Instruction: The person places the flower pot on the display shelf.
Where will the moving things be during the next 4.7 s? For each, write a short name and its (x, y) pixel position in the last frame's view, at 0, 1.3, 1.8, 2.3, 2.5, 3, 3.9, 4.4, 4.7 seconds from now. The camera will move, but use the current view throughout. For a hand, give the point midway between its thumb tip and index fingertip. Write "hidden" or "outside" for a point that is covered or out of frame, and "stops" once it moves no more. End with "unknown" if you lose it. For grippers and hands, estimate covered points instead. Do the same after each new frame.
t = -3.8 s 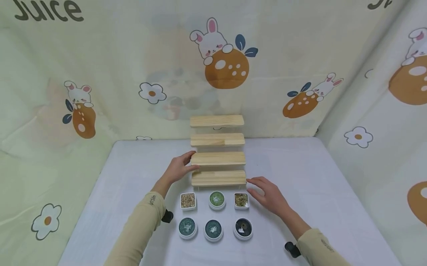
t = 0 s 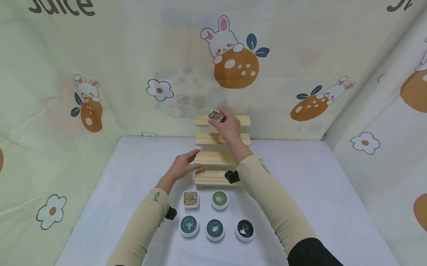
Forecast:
right hand: (221, 115) (216, 114) (226, 117) (232, 127) (234, 134) (237, 151) (240, 174) (242, 195) (245, 213)

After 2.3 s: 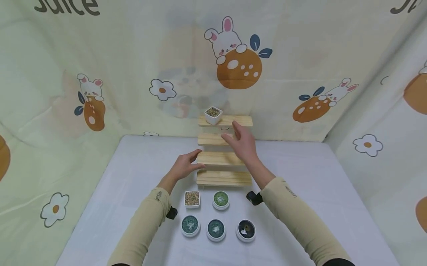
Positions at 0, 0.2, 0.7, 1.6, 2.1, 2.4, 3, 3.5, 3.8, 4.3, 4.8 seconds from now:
round white pot with black top: (246, 230) (246, 230) (246, 230) (246, 230) (246, 230) (246, 230) (246, 229) (246, 229) (247, 222) (245, 196) (249, 170)
right hand: (234, 128) (236, 134) (239, 152) (242, 175) (243, 196) (247, 213) (249, 222) (249, 222) (250, 216) (251, 192) (253, 167)

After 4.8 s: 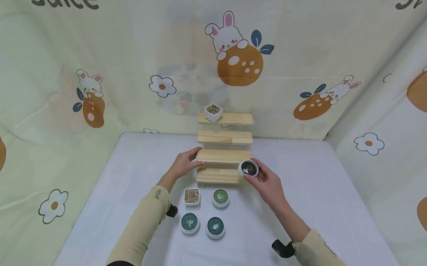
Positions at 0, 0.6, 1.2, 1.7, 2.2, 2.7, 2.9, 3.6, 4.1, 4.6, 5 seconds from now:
round white pot with black top: (249, 168) (249, 145) (249, 131) (245, 120) (240, 116) stops
right hand: (254, 165) (255, 142) (255, 128) (250, 118) (246, 113) (245, 111) (245, 110) (247, 115) (250, 131) (242, 149) (235, 170)

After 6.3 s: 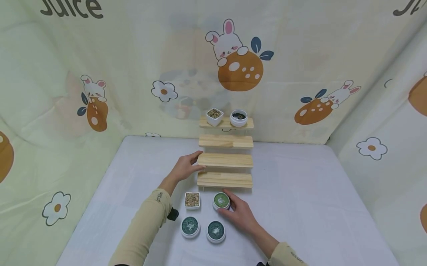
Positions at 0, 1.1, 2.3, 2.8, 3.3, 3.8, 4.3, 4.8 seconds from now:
round white pot with light green top: (222, 201) (219, 199) (222, 159) (221, 146) (220, 139) (218, 137) stops
right hand: (227, 197) (224, 195) (228, 156) (228, 142) (227, 136) (226, 134) stops

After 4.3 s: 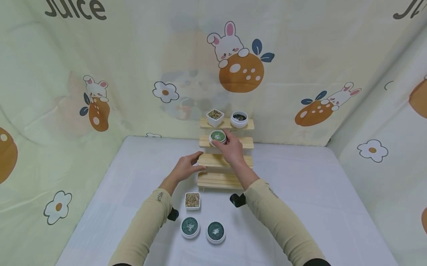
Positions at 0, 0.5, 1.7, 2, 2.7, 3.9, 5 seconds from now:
round white pot with dark teal top: (216, 232) (216, 232) (216, 232) (216, 232) (216, 232) (215, 231) (231, 185)
right hand: (224, 134) (225, 134) (239, 159) (239, 169) (233, 194) (221, 225) (236, 181)

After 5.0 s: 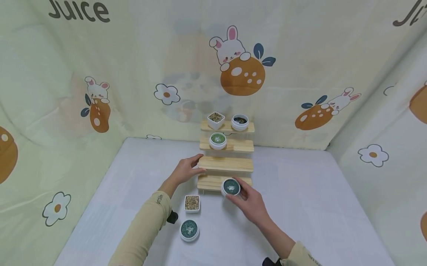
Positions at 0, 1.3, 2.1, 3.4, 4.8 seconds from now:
round white pot with dark teal top: (231, 188) (242, 145) stops
right hand: (236, 184) (248, 141) (247, 140) (241, 161) (205, 199)

